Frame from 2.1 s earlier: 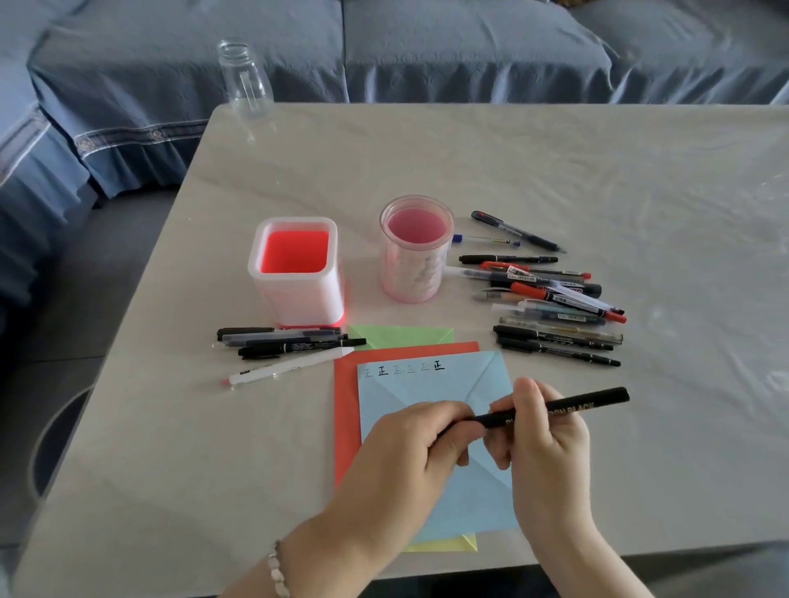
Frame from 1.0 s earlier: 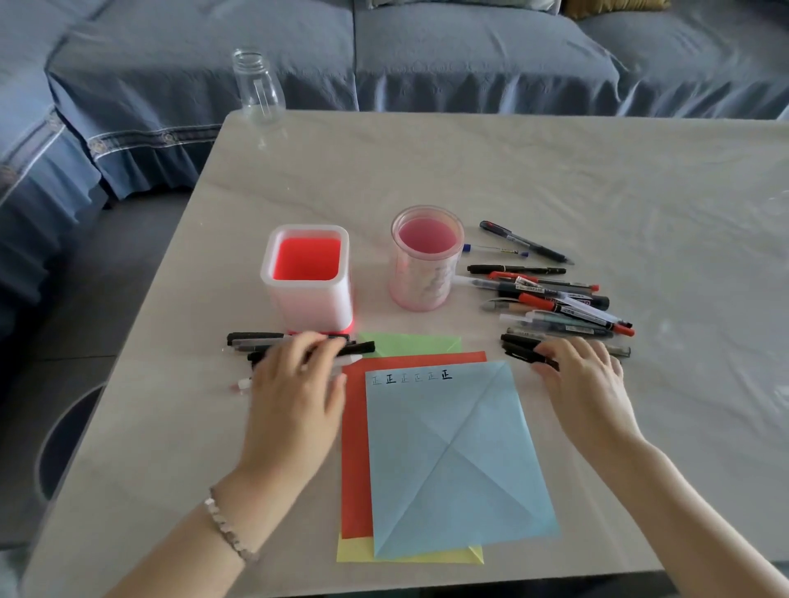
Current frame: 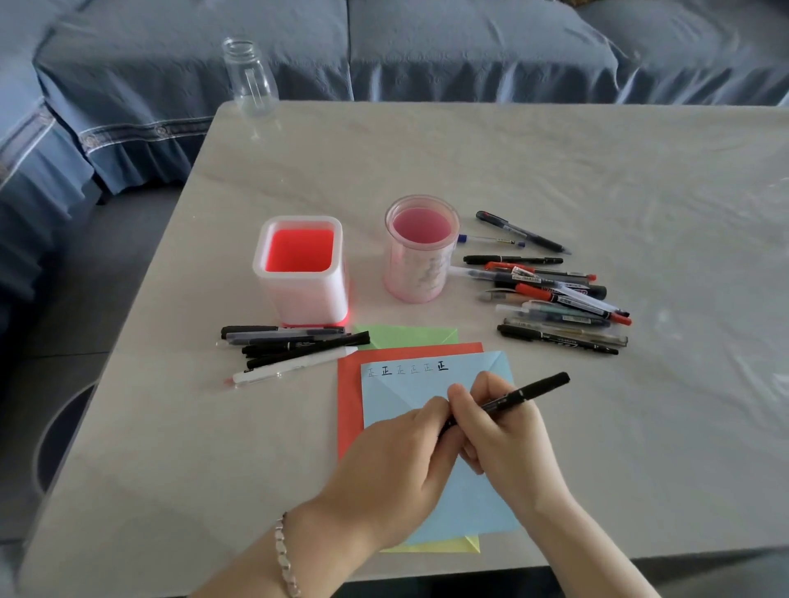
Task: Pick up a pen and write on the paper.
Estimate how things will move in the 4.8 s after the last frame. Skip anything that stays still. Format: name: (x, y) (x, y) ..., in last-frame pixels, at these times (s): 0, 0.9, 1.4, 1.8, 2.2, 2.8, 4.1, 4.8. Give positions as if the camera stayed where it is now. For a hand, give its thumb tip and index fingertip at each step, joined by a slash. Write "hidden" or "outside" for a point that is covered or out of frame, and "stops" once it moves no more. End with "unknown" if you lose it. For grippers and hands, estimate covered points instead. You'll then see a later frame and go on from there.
slim black twin-tip marker: (509, 399) (560, 387) (541, 342) (516, 347) (516, 348) (517, 350) (524, 351) (566, 375)
left hand: (472, 421)/(473, 438) (373, 404)/(371, 376) (474, 455)/(475, 411) (472, 459)/(474, 412) (473, 460)/(475, 413) (473, 460)/(475, 413) (474, 461)/(476, 414) (458, 446)/(467, 412)
right hand: (450, 385)/(483, 419) (525, 357)/(524, 369) (487, 314)/(491, 347) (477, 326)/(486, 359) (475, 332)/(486, 361) (480, 334)/(490, 363) (484, 342)/(496, 366) (512, 341)/(512, 369)

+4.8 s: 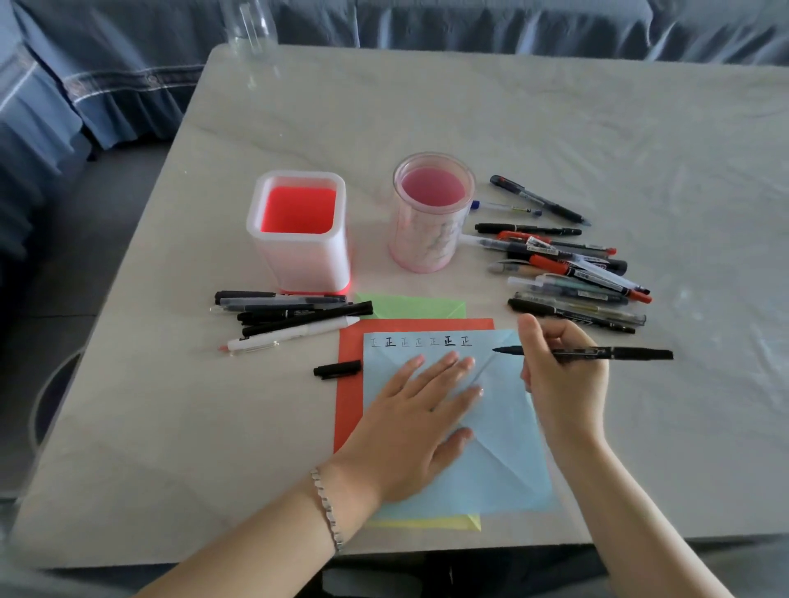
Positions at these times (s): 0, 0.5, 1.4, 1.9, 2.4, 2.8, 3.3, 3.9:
slim black twin-tip marker: (583, 353) (553, 368) (505, 386) (578, 387) (427, 345) (313, 319) stops
black marker cap: (338, 369) (339, 375) (413, 396) (495, 408) (373, 362) hidden hidden hidden
slim black twin-tip marker: (572, 317) (572, 317) (572, 317) (572, 317) (572, 317) (561, 316) (502, 346) (529, 374)
black marker cap: (530, 307) (530, 307) (530, 307) (530, 307) (530, 307) (531, 305) (457, 352) (460, 396)
left hand: (462, 421)/(472, 387) (341, 381)/(344, 371) (431, 403)/(436, 397) (502, 411)/(495, 418) (383, 369)/(386, 354) (274, 338)/(273, 322) (430, 368)/(425, 320) (478, 395)/(497, 400)
right hand: (525, 315)/(523, 344) (487, 338)/(497, 373) (488, 345)/(478, 392) (530, 358)/(524, 400) (465, 364)/(478, 344) (551, 328)/(552, 300) (490, 345)/(486, 334) (456, 353)/(476, 390)

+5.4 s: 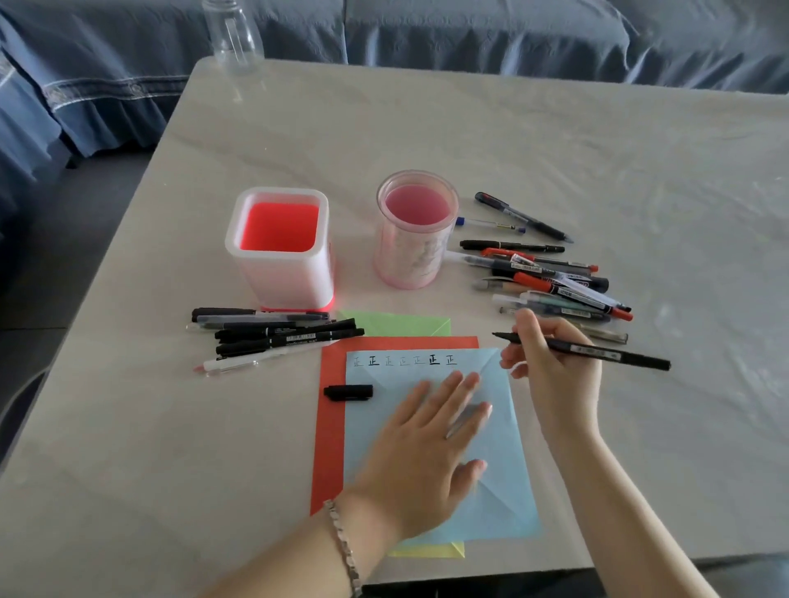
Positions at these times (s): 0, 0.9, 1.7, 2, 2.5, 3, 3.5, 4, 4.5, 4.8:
slim black twin-tip marker: (582, 350) (536, 347) (536, 345) (535, 346) (534, 346) (533, 348) (558, 352) (579, 394) (559, 413) (546, 425)
black marker cap: (349, 392) (349, 392) (349, 392) (349, 392) (349, 392) (349, 392) (349, 392) (349, 392) (353, 407) (376, 411)
left hand: (478, 453)/(478, 403) (476, 455)/(478, 406) (477, 456)/(479, 407) (477, 455)/(479, 406) (478, 454)/(479, 406) (477, 455)/(480, 405) (476, 457)/(478, 410) (413, 408)/(423, 381) (352, 418)/(350, 405) (385, 410)/(392, 396)
right hand: (521, 309)/(512, 331) (491, 324)/(493, 358) (492, 327)/(496, 358) (493, 330)/(498, 362) (490, 328)/(493, 360) (488, 334)/(498, 367) (509, 317)/(508, 354) (520, 357)/(519, 380) (493, 376)/(494, 403) (535, 354)/(478, 401)

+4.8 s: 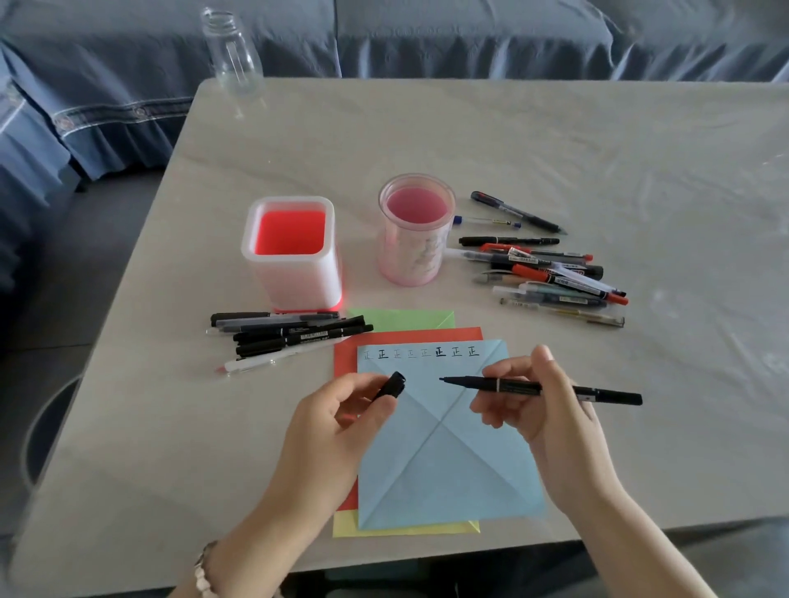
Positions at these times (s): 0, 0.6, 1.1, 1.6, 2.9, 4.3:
slim black twin-tip marker: (542, 390) (512, 404) (584, 386) (449, 356) (298, 378) (298, 378)
black marker cap: (390, 388) (421, 414) (519, 405) (404, 377) (257, 396) (257, 396)
red and black marker: (570, 285) (570, 285) (570, 285) (570, 285) (429, 395) (575, 380)
left hand: (396, 395)/(403, 381) (438, 419)/(452, 407) (517, 410)/(474, 418) (423, 370)/(418, 383) (431, 405)/(425, 376) (365, 383)/(371, 389)
right hand: (531, 332)/(482, 380) (509, 356)/(476, 406) (531, 356)/(526, 411) (474, 374)/(474, 383) (440, 394)/(424, 382) (537, 348)/(565, 385)

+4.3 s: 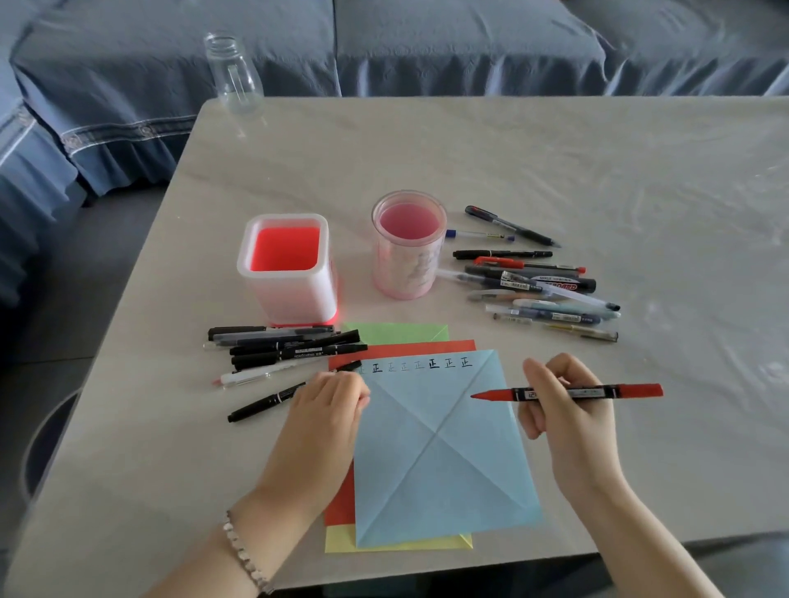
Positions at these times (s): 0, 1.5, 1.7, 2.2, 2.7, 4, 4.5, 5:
red and black marker: (568, 393) (545, 347) (544, 347) (544, 347) (547, 347) (577, 357) (579, 396) (526, 418)
red marker cap: (348, 394) (348, 394) (348, 394) (348, 394) (348, 394) (348, 394) (358, 395) (373, 396)
left hand: (358, 397)/(364, 403) (494, 450)/(494, 405) (494, 450)/(494, 405) (494, 450)/(494, 405) (493, 451)/(492, 407) (491, 452)/(489, 410) (370, 390)/(373, 370) (377, 404)/(380, 398)
right hand: (528, 361)/(555, 399) (502, 329)/(508, 360) (500, 329)/(507, 360) (502, 329)/(510, 361) (506, 333)/(516, 364) (529, 331)/(521, 358) (515, 356)/(528, 397) (451, 378)/(466, 409)

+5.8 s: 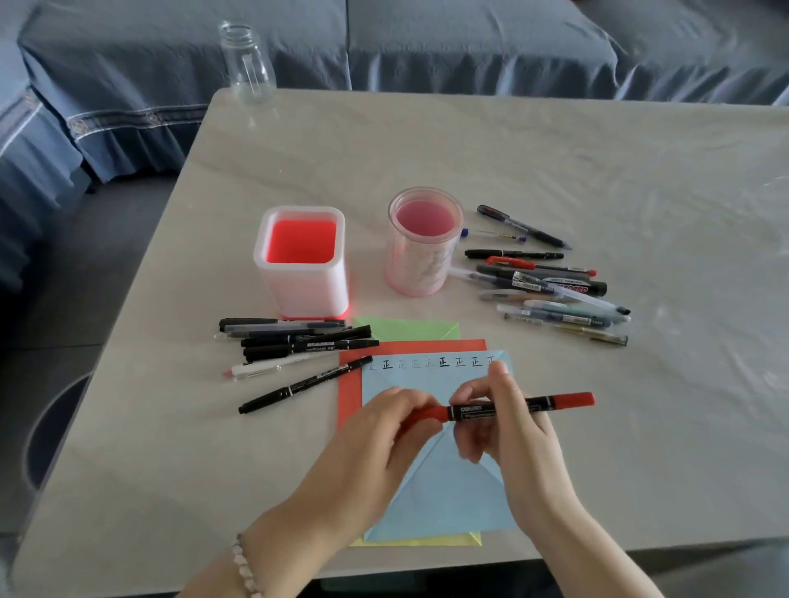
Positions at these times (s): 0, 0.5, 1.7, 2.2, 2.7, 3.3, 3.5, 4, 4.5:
red and black marker: (503, 408) (561, 400) (312, 402) (373, 418) (356, 415) (276, 334) stops
red marker cap: (428, 414) hidden (271, 433) (298, 490) (259, 405) (228, 338) stops
clear gold gel pen: (566, 328) (566, 328) (477, 366) (465, 394) (532, 381) (533, 392) (546, 398) (444, 362) (459, 359)
clear pen cap: (609, 338) (609, 338) (460, 436) hidden hidden hidden hidden hidden (302, 423)
left hand: (443, 419)/(449, 421) (511, 421)/(490, 456) (440, 378)/(439, 345) (417, 416)/(423, 440) (341, 439)/(334, 431) (366, 412)/(354, 405) (415, 475)/(394, 443) (376, 437)/(362, 440) (391, 457)/(394, 410)
right hand: (491, 358)/(452, 414) (515, 372)/(520, 423) (474, 347)/(468, 332) (423, 391)/(426, 425) (491, 367)/(469, 382) (492, 377)/(469, 379) (500, 370)/(475, 374) (405, 331)/(389, 351) (407, 327)/(409, 359)

